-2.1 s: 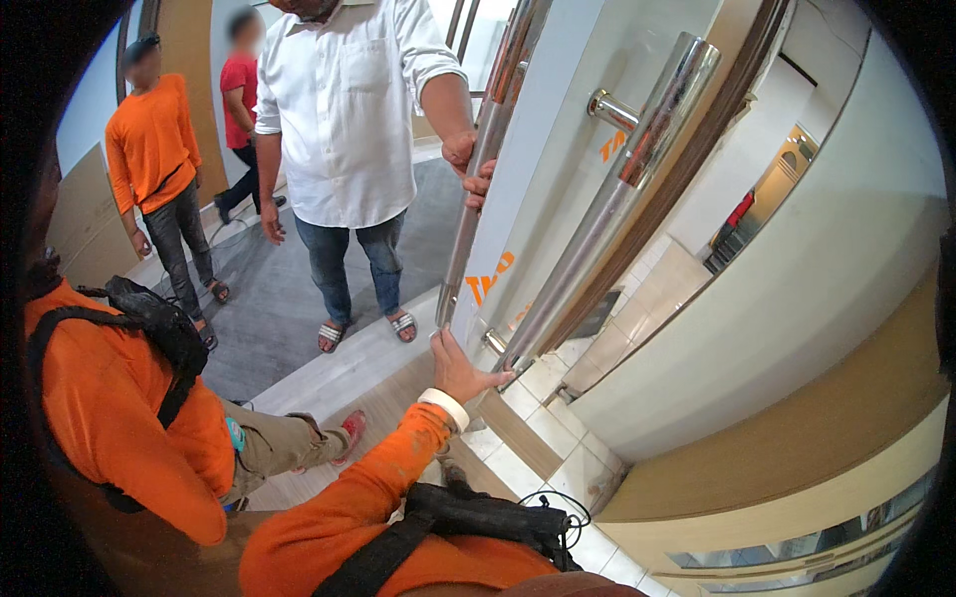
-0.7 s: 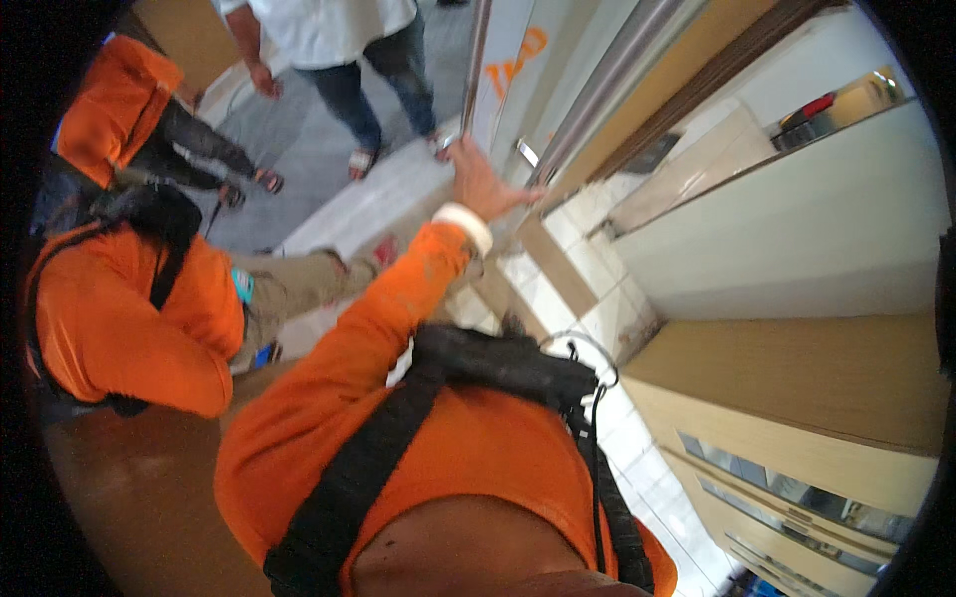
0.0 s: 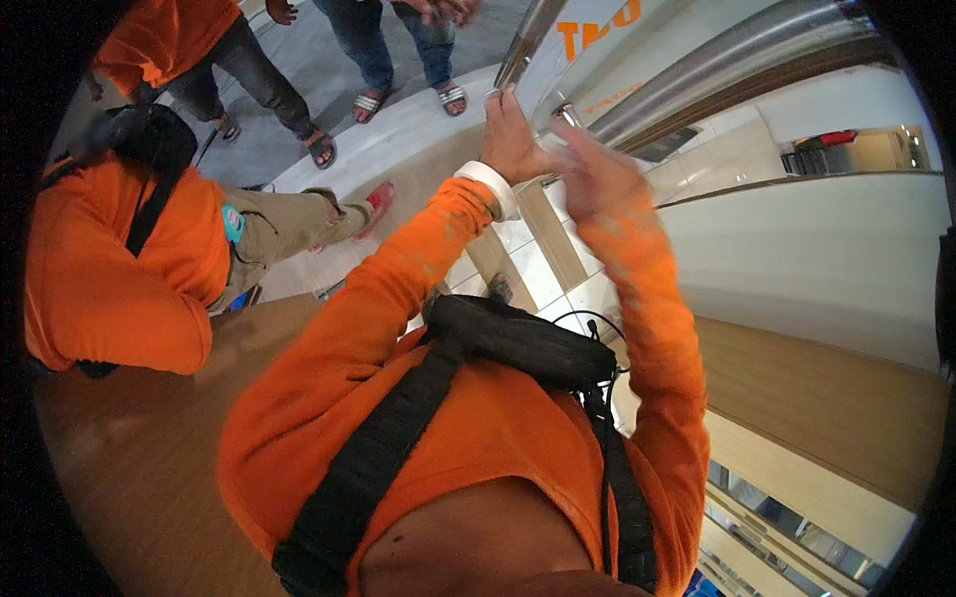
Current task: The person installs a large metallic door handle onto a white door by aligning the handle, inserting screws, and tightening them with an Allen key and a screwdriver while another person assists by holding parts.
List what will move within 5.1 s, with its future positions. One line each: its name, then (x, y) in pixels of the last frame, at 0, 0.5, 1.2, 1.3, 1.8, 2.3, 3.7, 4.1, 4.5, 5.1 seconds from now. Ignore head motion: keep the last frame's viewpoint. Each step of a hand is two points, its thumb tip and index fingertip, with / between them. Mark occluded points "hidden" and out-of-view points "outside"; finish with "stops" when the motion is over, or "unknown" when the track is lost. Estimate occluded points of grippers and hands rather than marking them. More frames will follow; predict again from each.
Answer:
white door with orange logos: (642, 52) (638, 51) (583, 54) (608, 76) (652, 94) (634, 101) (636, 86) (623, 82) (612, 81) (630, 83)
long steel door handle: (710, 72) (713, 65) (651, 60) (620, 62) (573, 63) (550, 68) (572, 70) (548, 72) (523, 76) (563, 71)
small metal Allen key: hidden hidden (610, 166) (607, 167) (592, 160) (580, 155) (563, 118) (568, 119) (565, 126) (572, 109)
left hand: (568, 161)/(506, 87) (563, 157)/(497, 88) (561, 163)/(503, 80) (556, 167)/(512, 76) (617, 138)/(532, 28) (596, 121)/(545, 78) (617, 125)/(567, 92) (603, 132)/(556, 106) (580, 135)/(549, 111) (611, 125)/(565, 101)
right hand: (572, 169)/(567, 142) (484, 95)/(482, 73) (587, 165)/(576, 161) (586, 164)/(576, 160) (574, 173)/(567, 164) (578, 136)/(567, 132) (578, 119)/(570, 113) (572, 124)/(567, 117) (569, 125)/(556, 122) (586, 113)/(581, 106)

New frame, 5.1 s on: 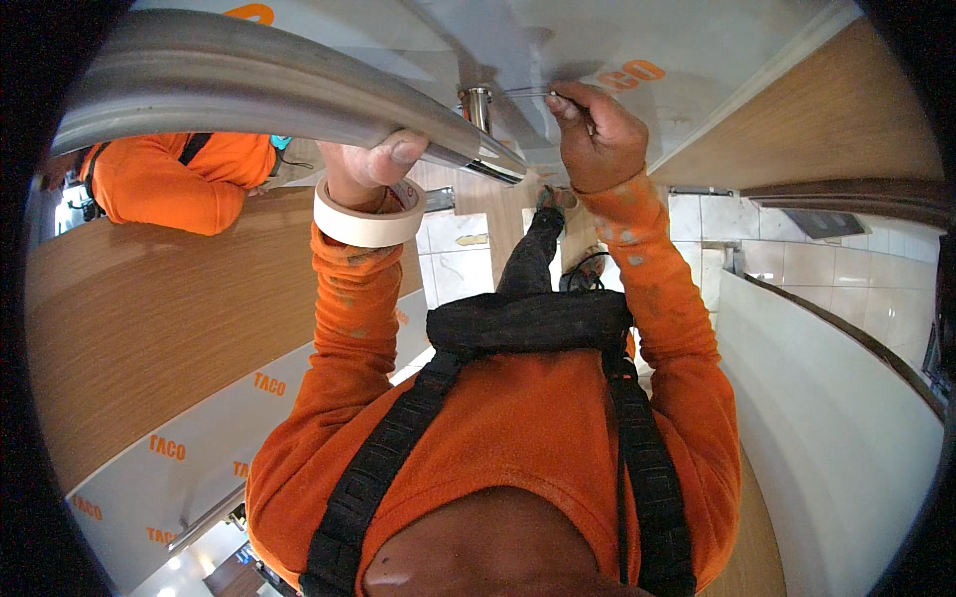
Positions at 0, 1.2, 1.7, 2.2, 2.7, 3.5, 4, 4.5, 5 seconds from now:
small metal Allen key: (530, 94) (520, 95) (514, 98) (520, 95) (527, 128) (506, 100) stops
right hand: (556, 102)/(553, 91) (560, 106)/(546, 91) (543, 99)/(536, 97) (551, 93)/(543, 91) (534, 119)/(529, 102) (519, 108)/(518, 97) (527, 114)/(521, 95) (523, 113)/(516, 96) (514, 109)/(514, 102)

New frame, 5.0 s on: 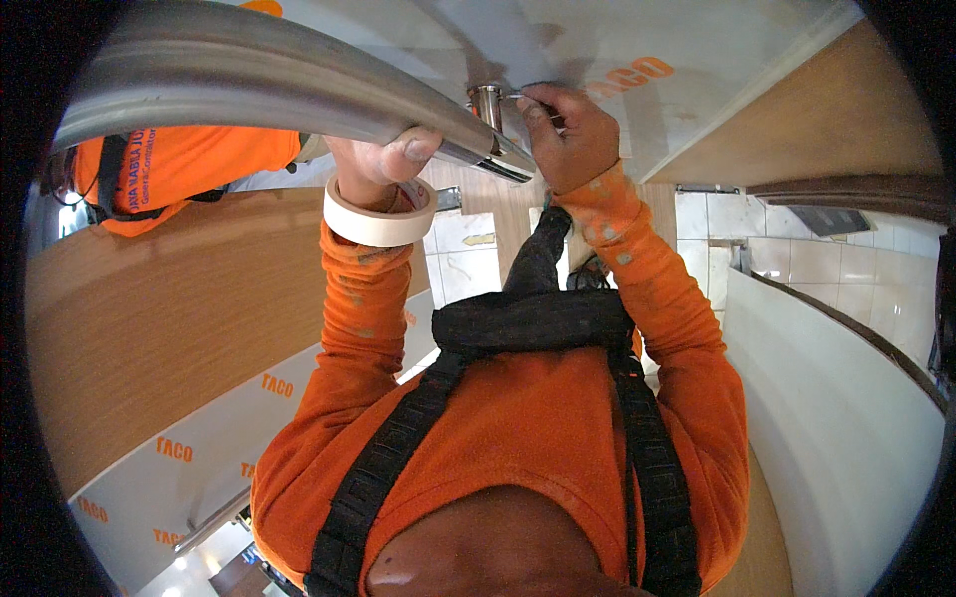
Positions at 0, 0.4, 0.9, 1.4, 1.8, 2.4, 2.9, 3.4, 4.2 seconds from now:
small metal Allen key: (514, 96) (510, 96) (510, 95) (512, 96) (521, 99) (512, 75) (564, 118) (540, 111) (515, 93)
right hand: (525, 105)/(524, 98) (530, 109)/(525, 93) (537, 112)/(522, 92) (519, 97)/(516, 104) (528, 103)/(519, 97) (520, 93)/(527, 83) (551, 126)/(536, 110) (541, 125)/(527, 100) (528, 107)/(532, 99)

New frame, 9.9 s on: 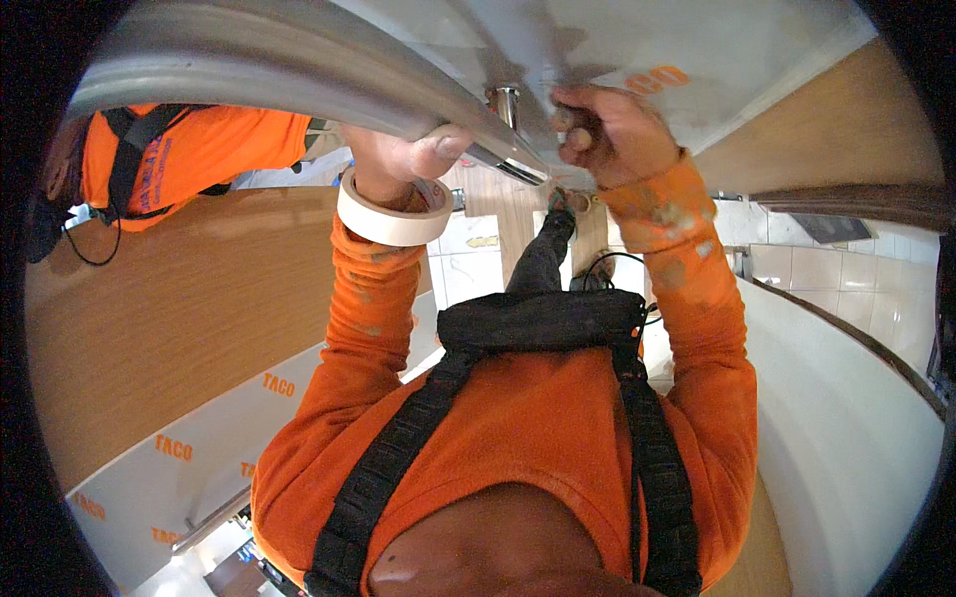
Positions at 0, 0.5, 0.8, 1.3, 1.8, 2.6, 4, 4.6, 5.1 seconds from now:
small metal Allen key: (557, 101) (529, 99) (531, 98) (531, 97) (530, 96) (529, 96) (540, 98) (531, 101) (531, 100)
right hand: (554, 91)/(545, 101) (539, 111)/(541, 100) stops

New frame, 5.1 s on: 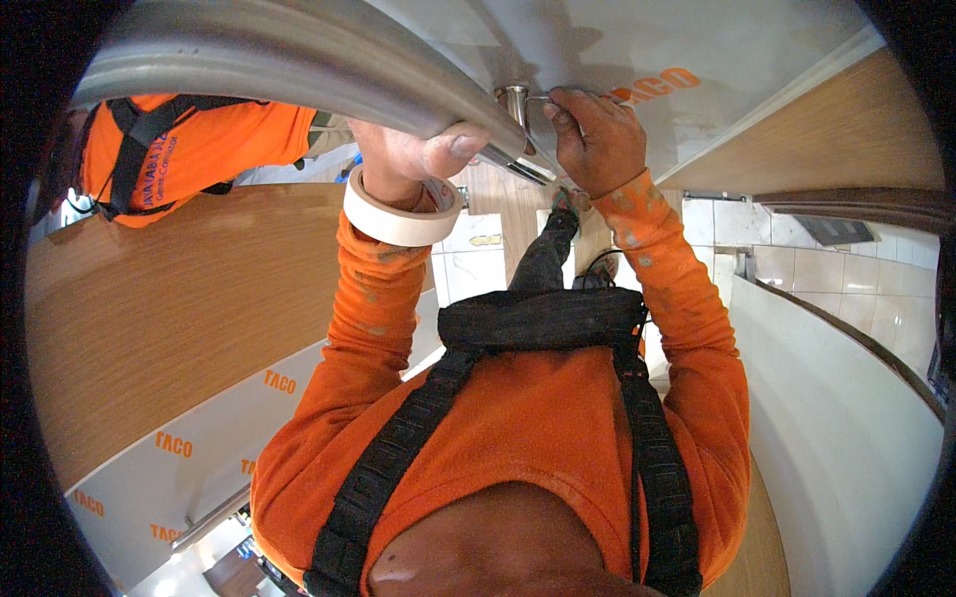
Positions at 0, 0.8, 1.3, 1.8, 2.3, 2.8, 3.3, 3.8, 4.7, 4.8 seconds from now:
white door with orange logos: (605, 63) (615, 57) outside hidden (873, 97) hidden (695, 392) (718, 410) (725, 401) (734, 390)
long steel door handle: (356, 63) (354, 52) (254, 59) outside (234, 97) (315, 433) (426, 394) (480, 425) (552, 414) (569, 401)
small metal Allen key: (539, 97) (541, 103) outside hidden hidden hidden hidden hidden outside outside
left hand: (480, 133)/(439, 74) (477, 123)/(454, 75) (480, 171)/(424, 62) (446, 232)/(329, 75) (477, 331)/(362, 185) (562, 476)/(450, 399) (586, 462)/(506, 372) (598, 465)/(534, 397) (622, 452)/(572, 393) (626, 446)/(576, 387)
right hand: (553, 111)/(554, 98) (543, 100)/(541, 109) (610, 72)/(600, 56) unknown

